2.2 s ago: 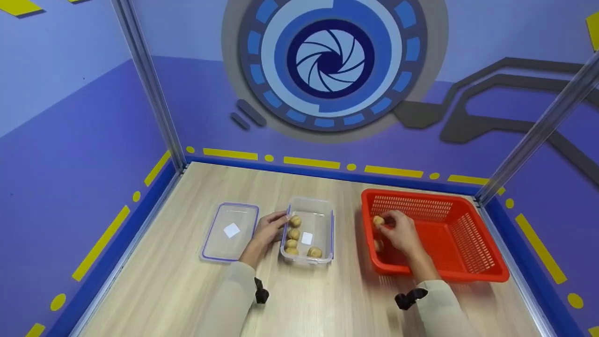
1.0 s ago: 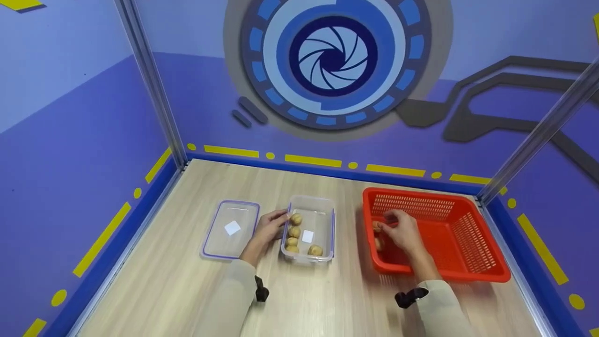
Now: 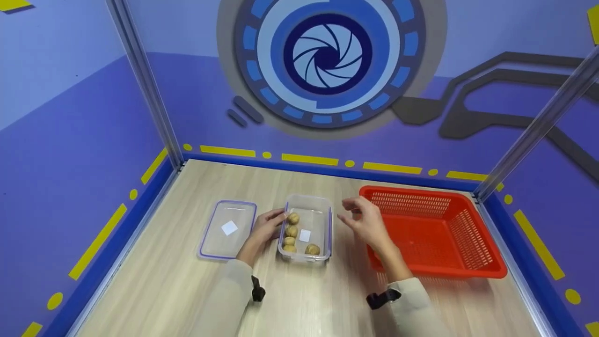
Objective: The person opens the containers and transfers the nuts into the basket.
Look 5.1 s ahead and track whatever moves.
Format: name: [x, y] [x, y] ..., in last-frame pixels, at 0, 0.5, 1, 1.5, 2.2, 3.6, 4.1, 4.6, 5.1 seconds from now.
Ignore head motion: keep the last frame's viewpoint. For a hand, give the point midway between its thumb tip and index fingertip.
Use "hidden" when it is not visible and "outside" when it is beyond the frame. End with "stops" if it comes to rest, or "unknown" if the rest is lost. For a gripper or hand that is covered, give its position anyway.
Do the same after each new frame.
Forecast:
walnut: [293, 218] [293, 218] [293, 218] [293, 218] [293, 220] [296, 216] [298, 212] [321, 212] [358, 209]
right hand: [343, 213] [309, 220] [299, 217] [296, 220] [296, 222] [300, 218] [301, 215] [323, 216] [360, 214]

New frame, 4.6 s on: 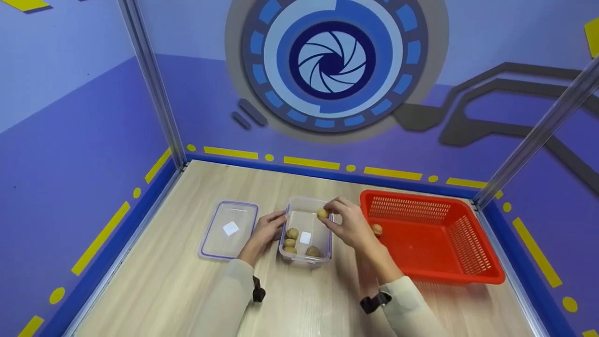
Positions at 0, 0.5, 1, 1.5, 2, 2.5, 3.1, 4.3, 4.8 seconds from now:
walnut: [322, 214] [359, 212] [382, 211] [381, 215] [381, 216] [371, 217] stops
right hand: [325, 218] [360, 217] [384, 215] [385, 218] [385, 218] [385, 217] [384, 217] [371, 209] [335, 212]

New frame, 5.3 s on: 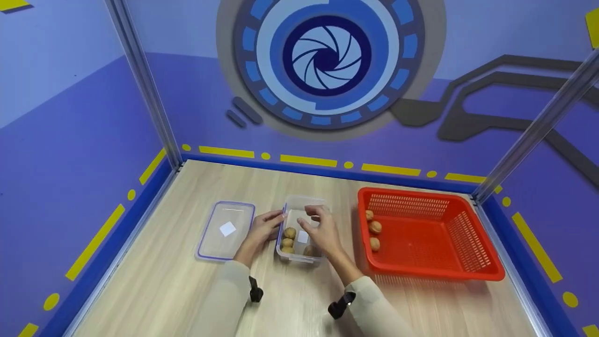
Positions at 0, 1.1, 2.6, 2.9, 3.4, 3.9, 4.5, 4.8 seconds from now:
right hand: [305, 216] [294, 229] [293, 233] [294, 234] [295, 234] [298, 230] [300, 233] [303, 233]

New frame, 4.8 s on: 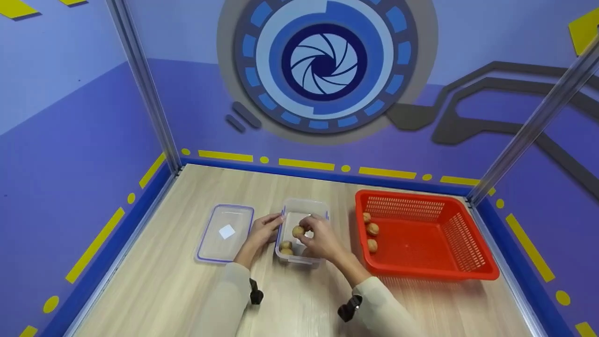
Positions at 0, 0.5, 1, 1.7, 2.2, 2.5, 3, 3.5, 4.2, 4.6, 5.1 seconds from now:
walnut: [299, 231] [315, 230] [337, 227] [372, 217] [382, 214] [386, 214] [386, 217] [385, 219] [386, 221] [402, 226] [426, 233]
right hand: [302, 234] [318, 233] [341, 230] [377, 221] [388, 217] [391, 217] [391, 219] [390, 221] [391, 222] [393, 221] [380, 216]

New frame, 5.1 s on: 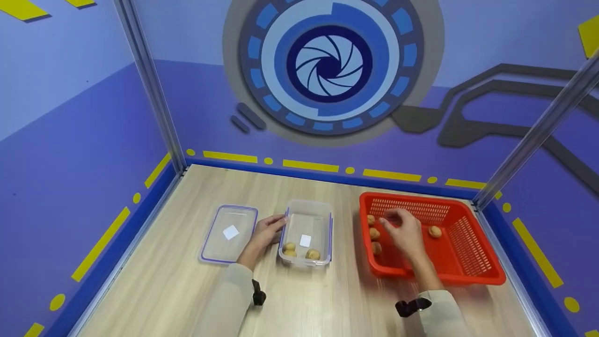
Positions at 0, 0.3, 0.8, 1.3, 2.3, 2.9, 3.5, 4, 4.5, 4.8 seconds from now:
right hand: [385, 219] [364, 216] [331, 221] [313, 228] [295, 241] stops

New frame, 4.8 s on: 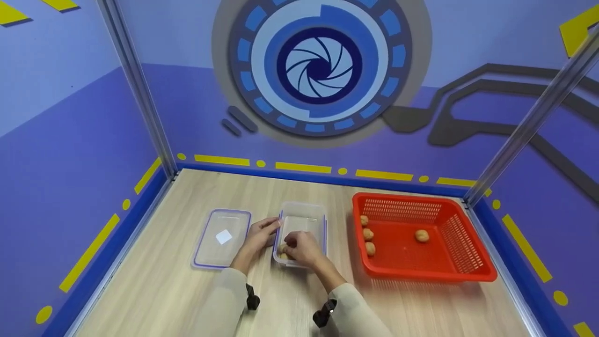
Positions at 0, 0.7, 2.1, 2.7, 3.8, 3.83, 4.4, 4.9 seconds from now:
walnut: [284, 248] [285, 249] [301, 238] [322, 233] [357, 219] [358, 218] [375, 215] [380, 217]
right hand: [289, 248] [289, 248] [304, 241] [324, 237] [361, 222] [362, 221] [378, 217] [385, 219]

